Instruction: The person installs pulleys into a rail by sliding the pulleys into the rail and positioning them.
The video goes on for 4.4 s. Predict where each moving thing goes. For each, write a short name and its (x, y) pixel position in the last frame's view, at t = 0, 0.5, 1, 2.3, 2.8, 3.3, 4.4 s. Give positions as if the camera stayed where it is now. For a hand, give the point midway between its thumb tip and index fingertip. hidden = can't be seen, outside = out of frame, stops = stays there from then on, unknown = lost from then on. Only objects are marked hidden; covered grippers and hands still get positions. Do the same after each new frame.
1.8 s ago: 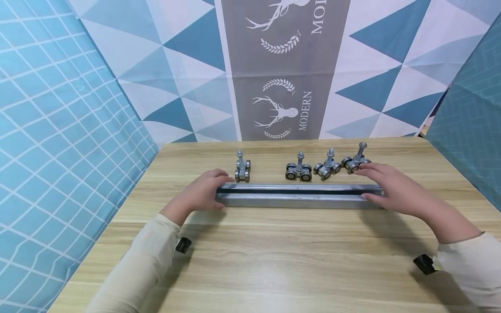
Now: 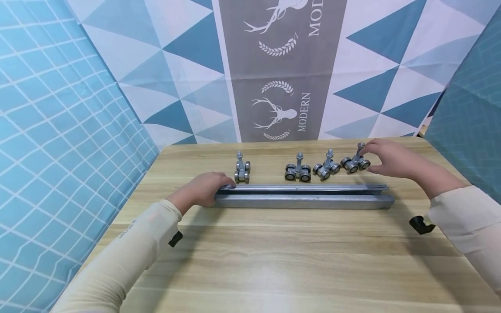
four-wheeled metal pulley with bolt: (356, 160) (356, 160) (357, 160) (365, 167) (379, 169) (402, 173) (410, 191)
right hand: (362, 163) (360, 152) (355, 149) (365, 155) (379, 154) (405, 156) (415, 179)

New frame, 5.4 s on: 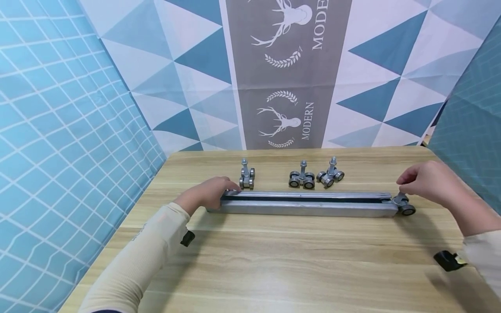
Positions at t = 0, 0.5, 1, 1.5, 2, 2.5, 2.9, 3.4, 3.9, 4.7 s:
four-wheeled metal pulley with bolt: (399, 201) (393, 200) (386, 200) (375, 199) (367, 198) (362, 198) (359, 199) (354, 197) (349, 198) (341, 198)
right hand: (398, 190) (392, 190) (384, 189) (373, 189) (364, 190) (360, 190) (356, 190) (349, 190) (345, 191) (336, 190)

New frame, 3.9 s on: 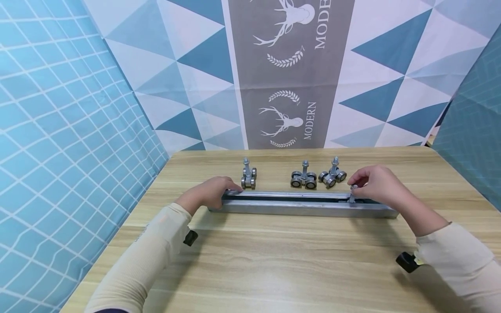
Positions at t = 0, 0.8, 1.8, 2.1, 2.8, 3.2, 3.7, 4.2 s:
four-wheeled metal pulley with bolt: (352, 198) (343, 198) (329, 198) (326, 197) (320, 197) (316, 197) (312, 198) (309, 197)
right hand: (348, 191) (338, 190) (324, 190) (321, 191) (314, 190) (311, 189) (306, 189) (303, 189)

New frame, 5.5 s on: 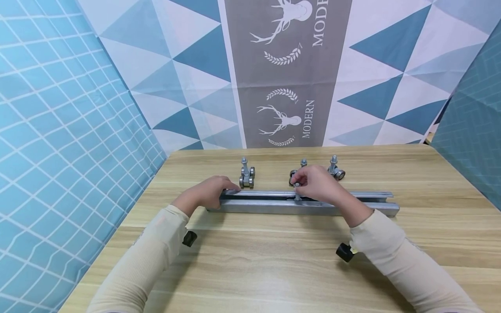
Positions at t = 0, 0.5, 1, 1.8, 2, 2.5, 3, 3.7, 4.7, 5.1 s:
four-wheeled metal pulley with bolt: (297, 197) (294, 197) (292, 197) (286, 197) (284, 197) (280, 197) (276, 197) (273, 196) (269, 197) (267, 196)
left hand: (222, 196) (222, 197) (222, 197) (223, 199) (223, 199) (223, 200) (219, 200) (212, 200) stops
right hand: (290, 188) (287, 188) (283, 188) (277, 189) (275, 188) (270, 188) (266, 189) (263, 189) (259, 189) (257, 189)

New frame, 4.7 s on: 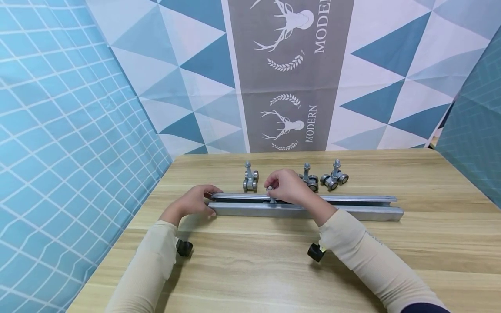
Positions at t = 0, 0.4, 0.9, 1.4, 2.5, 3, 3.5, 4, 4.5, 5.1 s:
four-wheeled metal pulley with bolt: (272, 200) (270, 199) (264, 199) (261, 199) (252, 200) (246, 200) (242, 200) (242, 199) (243, 200) (231, 200)
right hand: (263, 192) (260, 192) (254, 192) (250, 192) (240, 192) (233, 191) (230, 191) (230, 190) (230, 191) (218, 191)

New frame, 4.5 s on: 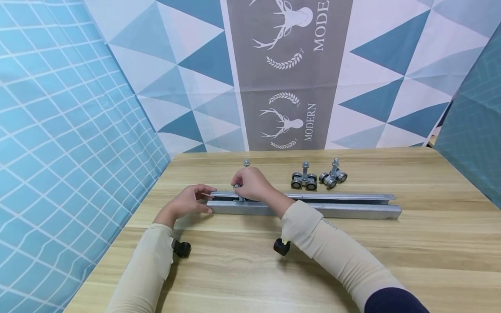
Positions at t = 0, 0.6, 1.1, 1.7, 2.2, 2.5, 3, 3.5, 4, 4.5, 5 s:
four-wheeled metal pulley with bolt: (241, 198) (230, 198) (226, 198) stops
left hand: (209, 202) (208, 203) (209, 203) (208, 203) (209, 202) (209, 202) (212, 203) (212, 202) (214, 202) (219, 203) (221, 204)
right hand: (228, 189) (217, 190) (212, 190) (210, 190) (210, 189) (211, 188) (219, 190) (237, 196) (267, 199) (293, 197) (313, 195)

